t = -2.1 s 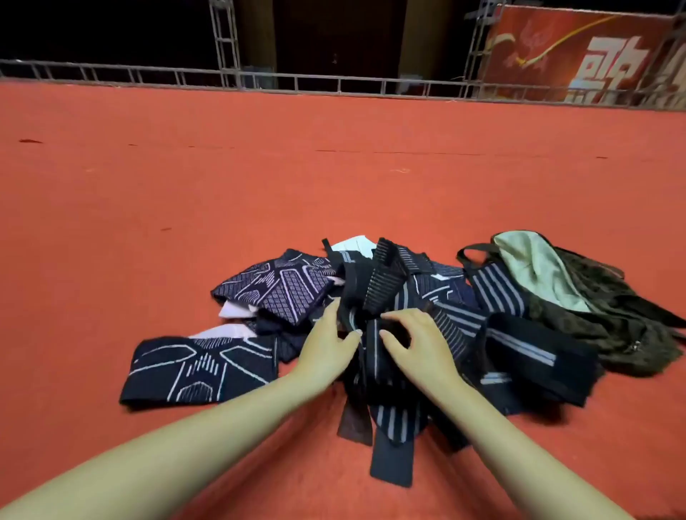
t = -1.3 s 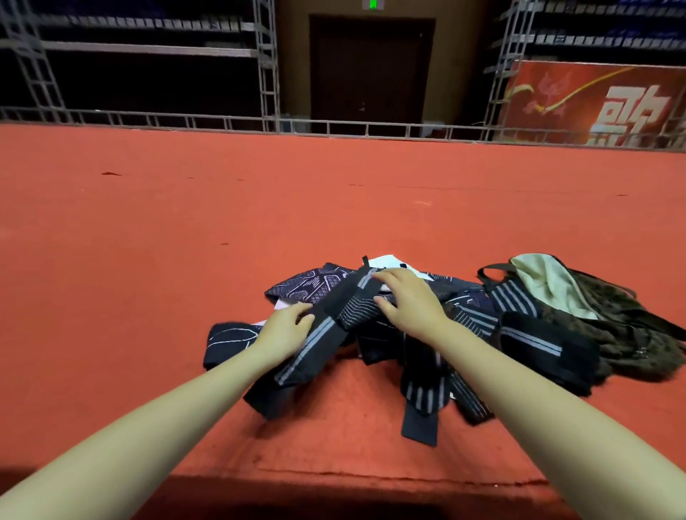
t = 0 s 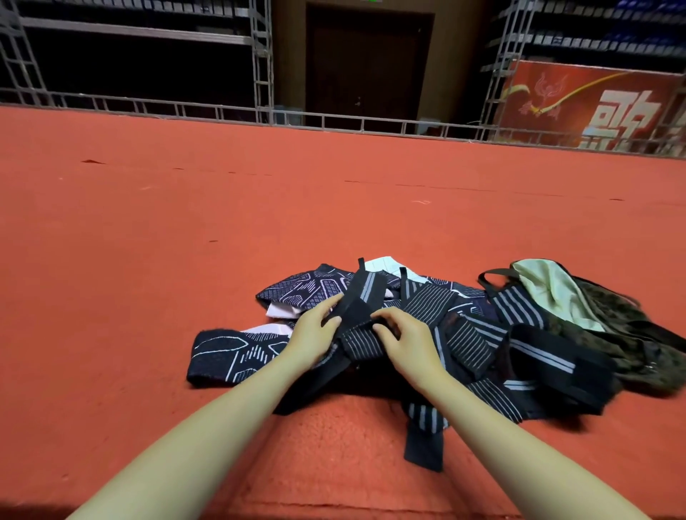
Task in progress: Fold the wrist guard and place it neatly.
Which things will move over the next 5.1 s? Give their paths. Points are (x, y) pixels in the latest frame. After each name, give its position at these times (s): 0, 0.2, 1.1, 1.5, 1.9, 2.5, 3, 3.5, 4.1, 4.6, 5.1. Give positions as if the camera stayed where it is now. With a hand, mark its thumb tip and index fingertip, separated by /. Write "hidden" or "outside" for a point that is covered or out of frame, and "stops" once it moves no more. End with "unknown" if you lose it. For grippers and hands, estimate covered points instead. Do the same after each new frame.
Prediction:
black wrist wrap with double grey stripe: (345, 319) (346, 320) (312, 315) (298, 322) (302, 293) (384, 408) (376, 416) (377, 418) (331, 438) (311, 439) (326, 443)
black wrist wrap with thin pinstripes: (370, 336) (371, 337) (422, 302) (413, 334) stops
left hand: (336, 317)/(342, 292) (333, 311)/(338, 292) (293, 364)/(292, 329) (263, 320)/(285, 311) (274, 293)/(289, 268) (324, 372)/(339, 349) (289, 424)/(287, 374) (258, 377)/(268, 359) (222, 395)/(233, 390) (175, 417)/(189, 408) (252, 421)/(245, 407)
right hand: (376, 325)/(370, 319) (380, 324)/(375, 318) (378, 319)/(363, 296) (321, 326)/(318, 303) (332, 279)/(325, 271) (424, 395)/(416, 384) (427, 426)/(424, 404) (448, 443)/(438, 424) (427, 420)/(420, 414) (421, 436)/(416, 420) (423, 443)/(413, 421)

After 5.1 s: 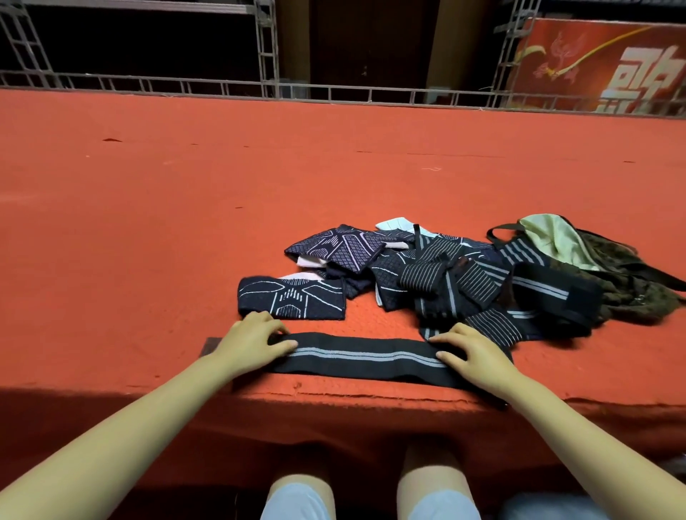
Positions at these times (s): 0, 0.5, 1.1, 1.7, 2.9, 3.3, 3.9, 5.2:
black wrist wrap with double grey stripe: (357, 357) (363, 360) (345, 356) (337, 357) (330, 355) (319, 355) (335, 354) (355, 353)
left hand: (297, 340)/(288, 333) (435, 367)/(435, 335) (414, 343)/(424, 340) (417, 352)/(425, 335) (404, 330)/(414, 326) (384, 336)/(388, 326) (405, 348)/(408, 332) (365, 338)/(366, 322)
right hand: (437, 355)/(428, 341) (497, 364)/(498, 351) (456, 333)/(454, 335) (437, 353)/(439, 332) (425, 361)/(412, 341) (399, 355)/(411, 331) (418, 343)/(425, 321) (382, 348)/(382, 327)

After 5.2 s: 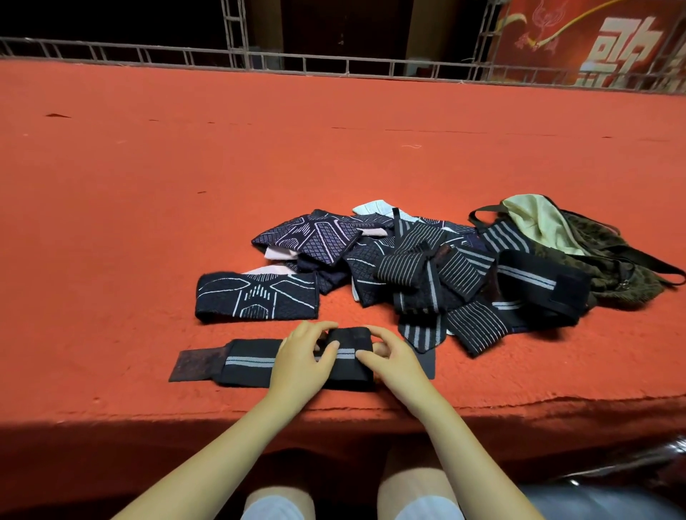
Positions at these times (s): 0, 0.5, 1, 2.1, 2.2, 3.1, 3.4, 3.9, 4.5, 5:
black wrist wrap with double grey stripe: (327, 358) (339, 351) (328, 354) (338, 345) (330, 349) (305, 354) (304, 354) (308, 354) (310, 351) (156, 280)
left hand: (338, 341)/(339, 323) (346, 353)/(347, 326) (324, 332)/(328, 313) (320, 330)/(324, 317) (306, 325)/(316, 319) (256, 344)/(258, 330) (259, 329)/(273, 329) (287, 349)/(293, 333) (296, 343)/(285, 313) (140, 275)/(123, 255)
right hand: (357, 352)/(357, 328) (372, 343)/(377, 320) (345, 356)/(339, 331) (354, 330)/(342, 318) (340, 339)/(330, 321) (297, 362)/(302, 328) (298, 362)/(303, 329) (306, 356)/(305, 328) (315, 350)/(317, 321) (239, 290)/(243, 278)

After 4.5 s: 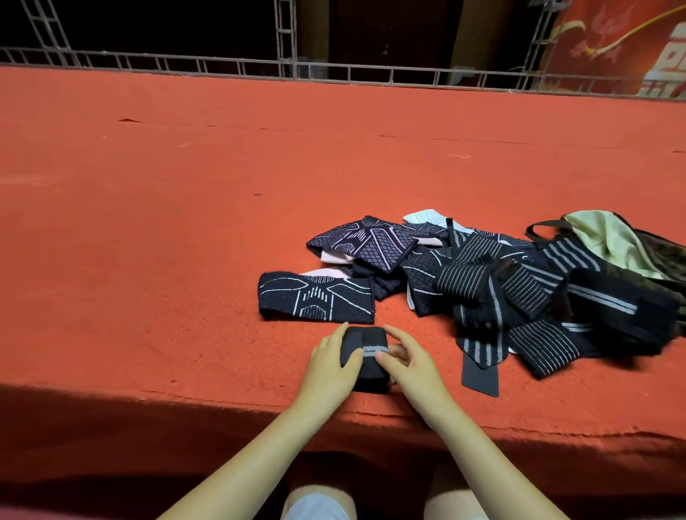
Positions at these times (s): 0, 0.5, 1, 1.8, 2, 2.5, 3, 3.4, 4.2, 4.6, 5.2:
black wrist wrap with double grey stripe: (366, 356) (223, 275) (233, 253) (270, 226) stops
black wrist wrap with thin pinstripes: (466, 273) (466, 273) (466, 273) (466, 273) (466, 273) (466, 272) (452, 278) (443, 283) (437, 284) (435, 258) (366, 343)
left hand: (357, 347)/(345, 316) (213, 270)/(199, 250) (227, 246)/(218, 232) (263, 219)/(246, 212) (291, 231)/(294, 220) (446, 273)/(441, 264) (418, 264)/(431, 260) (429, 291)/(423, 285) (419, 303)/(415, 291) (357, 269)/(369, 252) (256, 324)/(263, 303)
right hand: (376, 355)/(378, 327) (300, 290)/(303, 279) (305, 299)/(309, 287) (306, 296)/(309, 287) (320, 289)/(319, 287) (502, 276)/(494, 267) (479, 296)/(483, 276) (479, 264)/(485, 249) (466, 261)/(470, 260) (494, 236)/(491, 235) (467, 339)/(468, 341)

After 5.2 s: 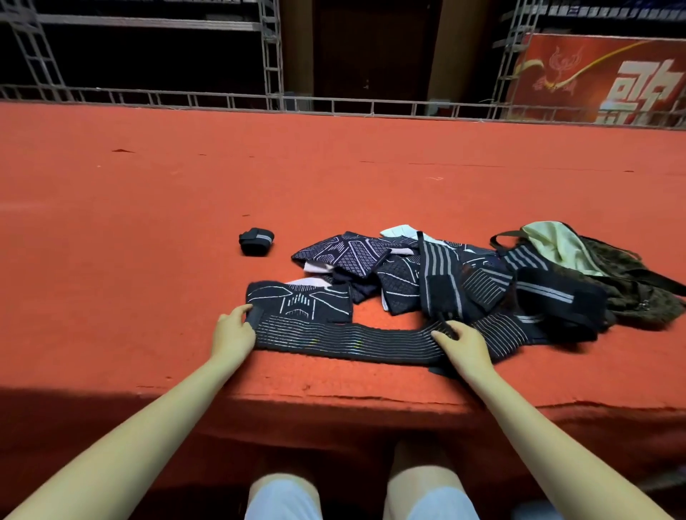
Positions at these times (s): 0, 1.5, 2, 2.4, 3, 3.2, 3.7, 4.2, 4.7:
black wrist wrap with thin pinstripes: (345, 341) (320, 339) (326, 339) (324, 338) (355, 337) (359, 338) (380, 335) (361, 332) (343, 336)
left hand: (244, 326)/(251, 308) (376, 341)/(380, 330) (389, 349)/(391, 325) (373, 326)/(376, 308) (350, 325)/(358, 307) (353, 326)/(361, 308) (375, 337)/(372, 307) (352, 313)/(357, 302) (333, 327)/(332, 308)
right hand: (432, 331)/(433, 333) (398, 339)/(402, 316) (404, 329)/(410, 308) (393, 344)/(382, 333) (381, 329)/(379, 315) (378, 334)/(380, 313) (397, 329)/(400, 309) (376, 342)/(363, 326) (354, 329)/(358, 315)

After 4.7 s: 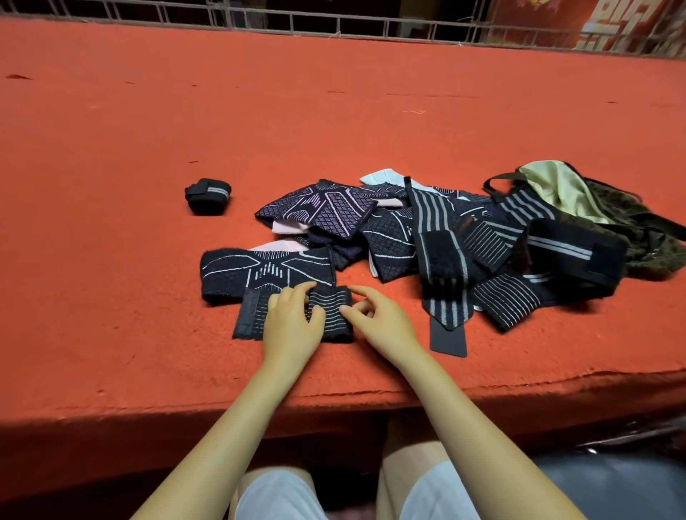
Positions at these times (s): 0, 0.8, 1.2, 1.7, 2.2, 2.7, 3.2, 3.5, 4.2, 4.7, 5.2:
black wrist wrap with thin pinstripes: (327, 314) (331, 318) (312, 319) (320, 320) (321, 320) (263, 256) (200, 166) (207, 183) stops
black wrist wrap with wide grey stripes: (442, 257) (442, 257) (442, 257) (442, 257) (442, 257) (442, 257) (442, 257) (442, 257) (442, 257) (421, 244) (345, 262)
left hand: (314, 304)/(311, 281) (320, 297)/(319, 279) (302, 312)/(276, 291) (307, 305)/(317, 299) (314, 316)/(310, 286) (254, 254)/(245, 226) (188, 168)/(182, 152) (194, 187)/(182, 191) (405, 253)/(404, 241) (410, 227)/(424, 216) (336, 249)/(340, 235)
right hand: (341, 306)/(344, 287) (339, 322)/(329, 303) (333, 329)/(319, 307) (332, 329)/(326, 314) (337, 320)/(339, 295) (286, 263)/(288, 235) (269, 230)/(280, 218) (270, 230)/(282, 225) (472, 257)/(470, 245) (480, 286)/(481, 267) (468, 287)/(470, 268)

